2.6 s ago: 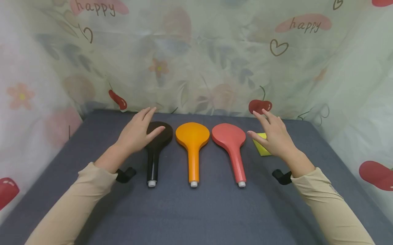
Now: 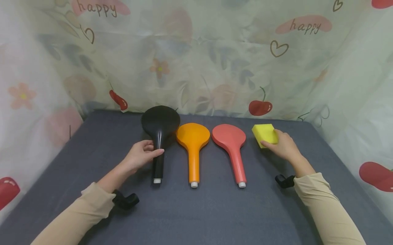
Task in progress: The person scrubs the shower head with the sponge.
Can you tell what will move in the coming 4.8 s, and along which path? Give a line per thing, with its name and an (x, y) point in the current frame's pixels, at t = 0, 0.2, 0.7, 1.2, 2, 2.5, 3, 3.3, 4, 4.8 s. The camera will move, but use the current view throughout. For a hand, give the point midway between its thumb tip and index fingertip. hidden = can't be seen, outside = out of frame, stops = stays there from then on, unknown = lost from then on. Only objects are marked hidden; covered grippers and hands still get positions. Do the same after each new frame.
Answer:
black shower head: (160, 133) (168, 131) (189, 133) (194, 147) (196, 151) (199, 138) (199, 137) (200, 139) (201, 141) (203, 143)
yellow sponge: (265, 135) (261, 128) (230, 120) (205, 133) (206, 137) (226, 118) (228, 116) (219, 120) (218, 114) (214, 114)
left hand: (160, 144) (168, 144) (187, 150) (195, 155) (196, 156) (195, 156) (196, 156) (196, 157) (196, 159) (198, 161)
right hand: (266, 135) (262, 129) (232, 127) (207, 143) (210, 145) (226, 127) (227, 127) (222, 129) (220, 123) (214, 126)

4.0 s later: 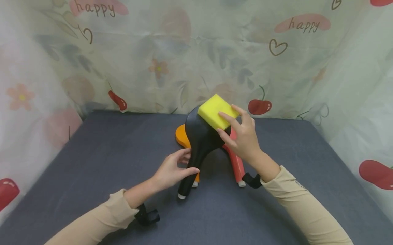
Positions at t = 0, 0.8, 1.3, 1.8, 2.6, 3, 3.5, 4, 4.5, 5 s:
black shower head: (201, 140) (202, 142) (202, 145) (198, 152) (195, 151) (196, 142) (196, 140) (196, 140) (197, 140) (199, 141)
yellow sponge: (217, 113) (213, 113) (206, 124) (205, 134) (208, 138) (218, 127) (221, 124) (218, 124) (220, 125) (229, 116)
right hand: (219, 122) (213, 126) (207, 137) (208, 145) (213, 148) (220, 140) (223, 137) (222, 136) (225, 134) (232, 124)

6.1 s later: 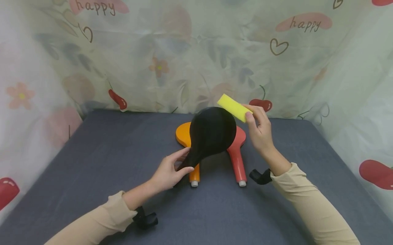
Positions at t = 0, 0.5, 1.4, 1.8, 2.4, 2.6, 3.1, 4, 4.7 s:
black shower head: (206, 142) (205, 141) (204, 145) (197, 153) (191, 159) (191, 159) (203, 147) (196, 138) (198, 150)
yellow sponge: (235, 108) (233, 108) (213, 117) (202, 131) (197, 139) (197, 140) (215, 123) (221, 125) (210, 128)
left hand: (193, 156) (191, 155) (192, 156) (192, 157) (192, 158) (192, 158) (192, 157) (194, 153) (201, 167)
right hand: (242, 111) (238, 109) (211, 128) (202, 142) (197, 150) (197, 150) (217, 135) (226, 138) (215, 140)

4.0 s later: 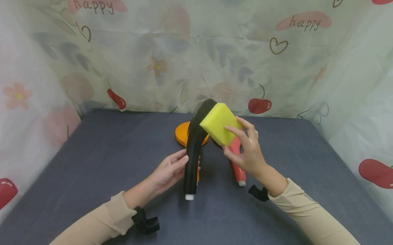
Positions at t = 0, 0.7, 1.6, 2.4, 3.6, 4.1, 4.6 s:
black shower head: (196, 137) (198, 150) (201, 161) (206, 152) (206, 148) (203, 156) (205, 148)
yellow sponge: (220, 125) (209, 128) (201, 136) (208, 126) (215, 117) (203, 135) (220, 121)
left hand: (193, 153) (201, 167) (201, 165) stops
right hand: (225, 137) (215, 140) (201, 146) (206, 138) (212, 127) (204, 144) (217, 129)

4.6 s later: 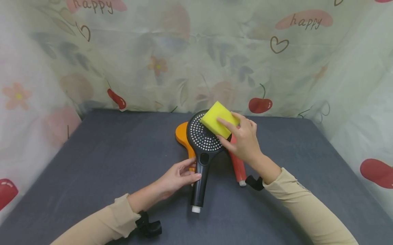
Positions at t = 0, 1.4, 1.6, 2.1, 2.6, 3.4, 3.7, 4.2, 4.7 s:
black shower head: (205, 148) (201, 143) (201, 143) (200, 141) (193, 140) (193, 135) (193, 136) (193, 136) (195, 134)
yellow sponge: (220, 120) (227, 125) (227, 126) (228, 128) (214, 143) (208, 155) (206, 156) (206, 150) (200, 158)
left hand: (200, 164) (197, 160) (197, 160) (198, 158) (196, 156) (190, 145) (187, 141) (184, 136) (182, 129)
right hand: (217, 129) (225, 135) (225, 135) (225, 138) (214, 151) (209, 163) (209, 163) (206, 160) (201, 168)

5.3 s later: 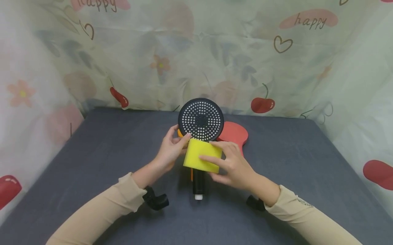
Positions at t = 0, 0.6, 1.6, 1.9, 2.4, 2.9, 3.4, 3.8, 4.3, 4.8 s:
black shower head: (201, 133) (197, 131) (196, 133) (194, 132) (190, 130) (193, 131) (194, 130) (192, 130) stops
yellow sponge: (203, 156) (201, 178) (213, 150) (208, 164) (203, 172) (205, 161) (209, 162) (208, 171) (208, 176) (206, 178)
left hand: (187, 129) (184, 127) (180, 129) (179, 128) (177, 127) (181, 128) (183, 127) (182, 127) (186, 130) (193, 135)
right hand: (205, 165) (204, 184) (215, 161) (211, 172) (208, 178) (209, 169) (213, 171) (213, 178) (212, 182) (210, 184)

